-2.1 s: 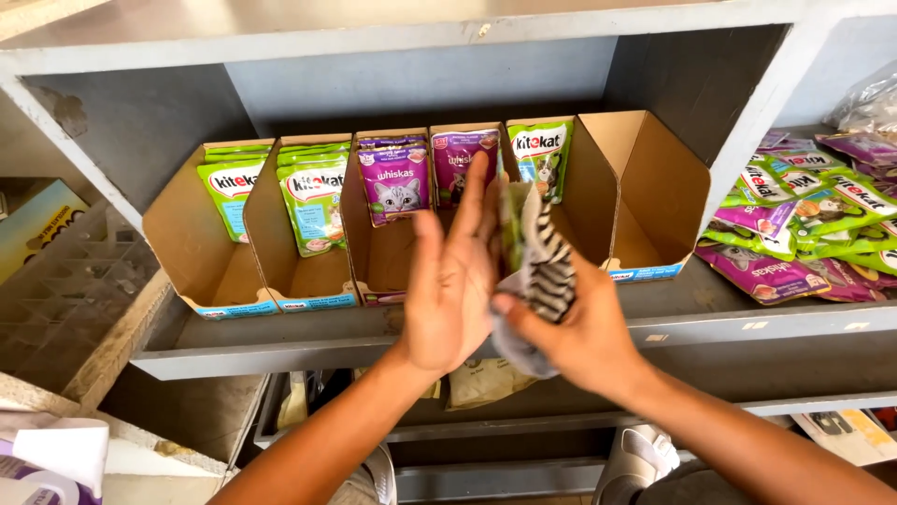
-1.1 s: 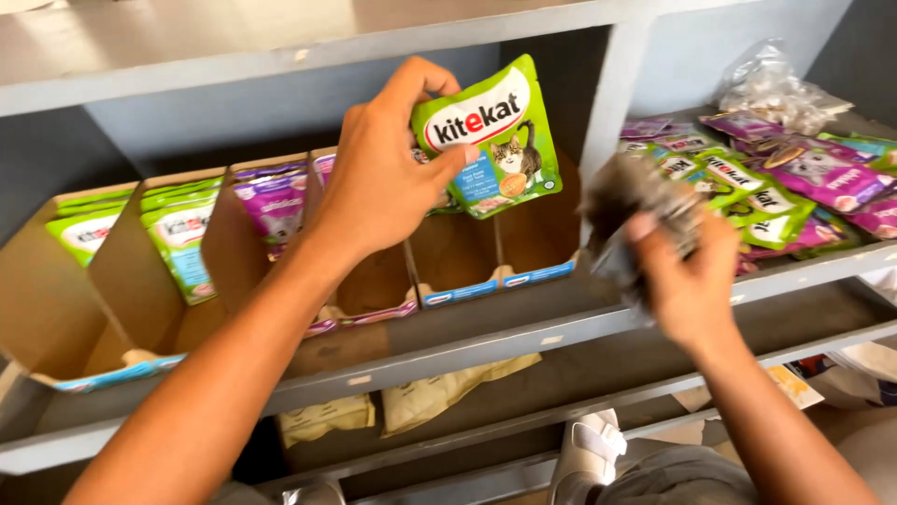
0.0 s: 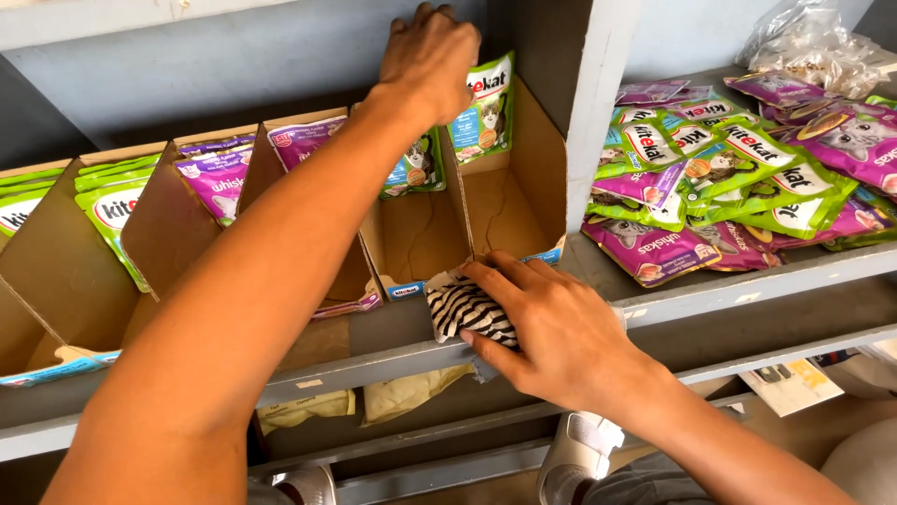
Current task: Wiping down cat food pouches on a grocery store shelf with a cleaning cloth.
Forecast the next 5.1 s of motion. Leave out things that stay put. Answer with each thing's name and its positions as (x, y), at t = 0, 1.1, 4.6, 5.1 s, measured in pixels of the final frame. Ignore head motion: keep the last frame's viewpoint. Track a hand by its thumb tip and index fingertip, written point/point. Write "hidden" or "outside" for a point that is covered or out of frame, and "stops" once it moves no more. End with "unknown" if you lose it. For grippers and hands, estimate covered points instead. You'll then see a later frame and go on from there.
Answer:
green Kitekat pouch: (481, 109) (480, 120) (467, 132) (467, 132)

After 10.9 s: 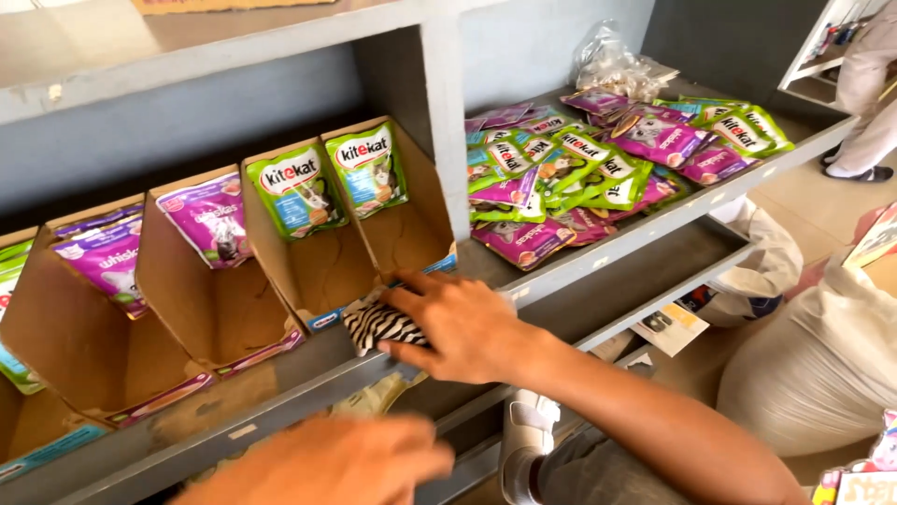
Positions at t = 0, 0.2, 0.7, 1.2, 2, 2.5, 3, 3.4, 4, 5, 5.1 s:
black-and-white striped cloth: (384, 325) (397, 331) (434, 338) (420, 329) (308, 258) (244, 287) (239, 321) (249, 281) (247, 287) (231, 340) (230, 320)
green Kitekat Junior pouch: (498, 161) (498, 161) (525, 157) (561, 175) (223, 286) (202, 285) (232, 277) (212, 297) (224, 301) (243, 273) (237, 278)
left hand: (407, 449)/(444, 437) (476, 234)/(507, 232) (497, 166)/(487, 176) (541, 193)/(527, 173) (199, 295)/(244, 257) (121, 307)/(236, 254) (120, 317)/(228, 268) (106, 315)/(232, 249) (125, 320)/(238, 260) (129, 321)/(251, 272) (127, 322)/(247, 270)
right hand: (389, 345)/(387, 294) (410, 346)/(404, 309) (427, 350)/(426, 317) (425, 345)/(407, 281) (309, 292)/(291, 238) (252, 356)/(208, 279) (245, 388)/(184, 310) (243, 340)/(211, 252) (244, 363)/(201, 275) (245, 407)/(183, 325) (253, 380)/(199, 296)

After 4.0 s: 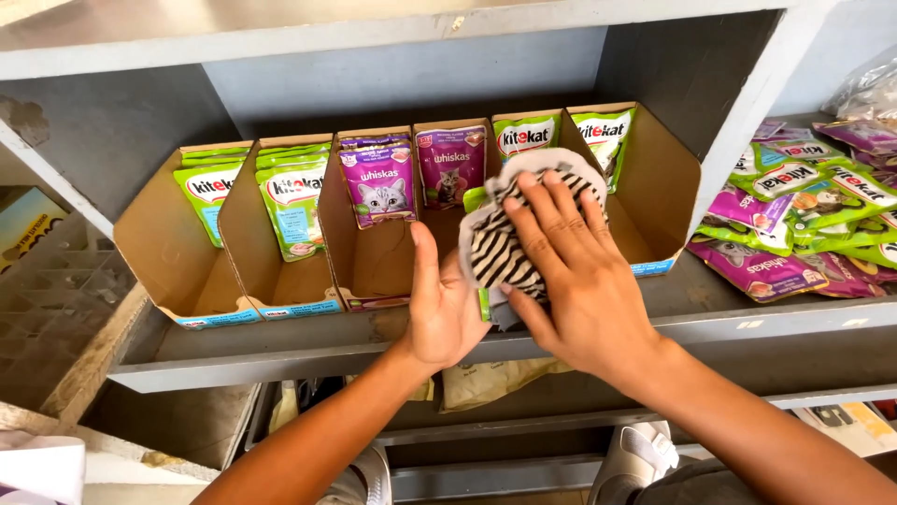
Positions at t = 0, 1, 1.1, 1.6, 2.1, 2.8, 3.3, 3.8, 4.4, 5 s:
black-and-white striped cloth: (530, 231) (505, 276) (507, 257) (506, 279) (527, 236) (503, 281) (517, 243) (516, 251) (502, 264) (490, 273)
green Kitekat Junior pouch: (491, 238) (513, 218) (514, 221) (515, 221) (492, 229) (516, 226) (495, 215) (486, 218) (482, 214) (471, 209)
left hand: (416, 231)/(509, 205) (415, 233)/(515, 219) (418, 233)/(520, 216) (414, 229)/(518, 217) (412, 229)/(515, 218) (429, 229)/(513, 216) (410, 231)/(509, 204) (409, 221)/(505, 201) (438, 224)/(502, 209) (417, 220)/(474, 201)
right hand: (499, 300)/(500, 210) (493, 339)/(479, 250) (503, 317)/(496, 228) (493, 335)/(480, 249) (495, 305)/(498, 214) (493, 334)/(474, 248) (491, 314)/(488, 225) (502, 316)/(496, 229) (504, 330)/(484, 248) (496, 337)/(472, 257)

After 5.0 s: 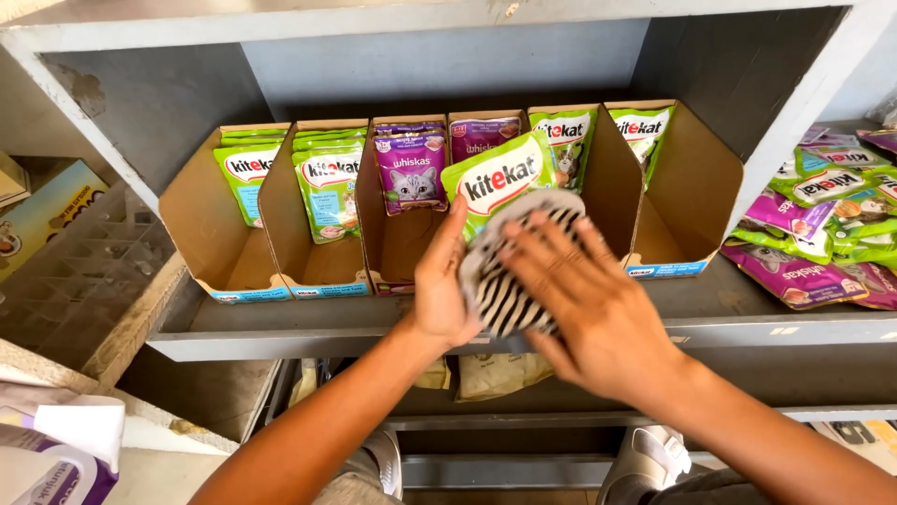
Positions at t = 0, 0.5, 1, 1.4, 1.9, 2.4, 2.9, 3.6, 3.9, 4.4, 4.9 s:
black-and-white striped cloth: (524, 264) (522, 285) (546, 261) (522, 291) (552, 251) (520, 292) (533, 282) (529, 290) (591, 225) (549, 265) (549, 249)
green Kitekat Junior pouch: (507, 199) (490, 194) (470, 191) (475, 192) (468, 195) (476, 196) (470, 192) (477, 196) (478, 206) (491, 197) (503, 212)
left hand: (455, 207)/(511, 192) (442, 196)/(511, 170) (433, 185)/(503, 151) (428, 186)/(505, 151) (424, 183)/(500, 150) (426, 188)/(505, 158) (424, 188)/(505, 158) (428, 190)/(507, 162) (438, 195)/(494, 173) (407, 196)/(498, 171) (417, 197)/(515, 181)
right hand: (525, 327)/(508, 246) (519, 350)/(494, 269) (528, 335)/(513, 253) (519, 353)/(498, 272) (532, 319)/(529, 236) (518, 351)/(500, 270) (518, 351)/(500, 271) (529, 349)/(500, 271) (593, 280)/(587, 195) (540, 333)/(516, 256) (550, 309)/(530, 229)

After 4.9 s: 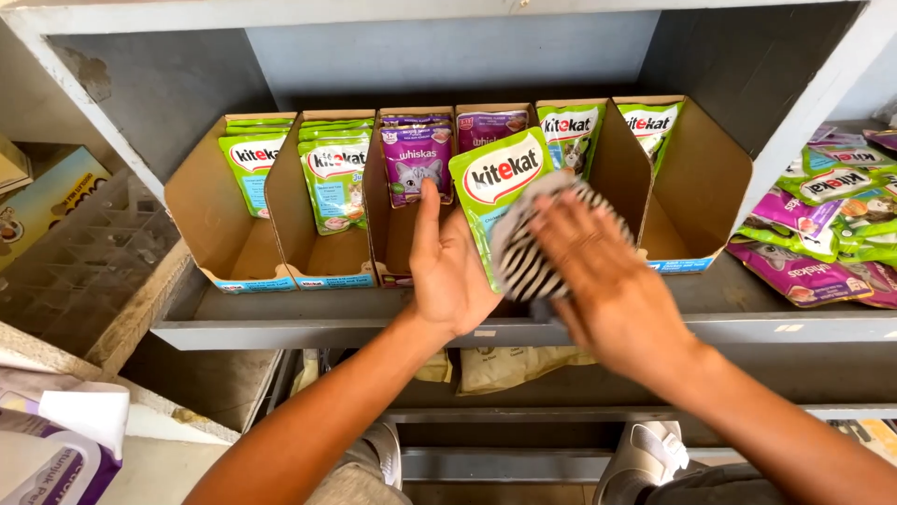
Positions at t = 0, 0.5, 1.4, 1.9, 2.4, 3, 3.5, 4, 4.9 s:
black-and-white striped cloth: (555, 241) (545, 262) (546, 265) (572, 232) (555, 240) (553, 238) (534, 273) (560, 232) (558, 238)
green Kitekat Junior pouch: (510, 203) (539, 202) (551, 213) (530, 235) (544, 233) (530, 246) (546, 216) (521, 246) (523, 239)
left hand: (424, 187)/(523, 173) (446, 202)/(549, 177) (457, 207)/(560, 200) (451, 203)/(564, 193) (461, 212)/(565, 211) (458, 207)/(560, 212) (458, 207)/(551, 214) (455, 204)/(561, 202) (458, 205)/(561, 202)
right hand: (555, 302)/(537, 221) (532, 319)/(519, 232) (530, 322)/(517, 238) (541, 294)/(546, 209) (540, 305)/(531, 218) (537, 299)/(533, 212) (524, 325)/(516, 239) (533, 295)/(536, 206) (532, 306)/(526, 221)

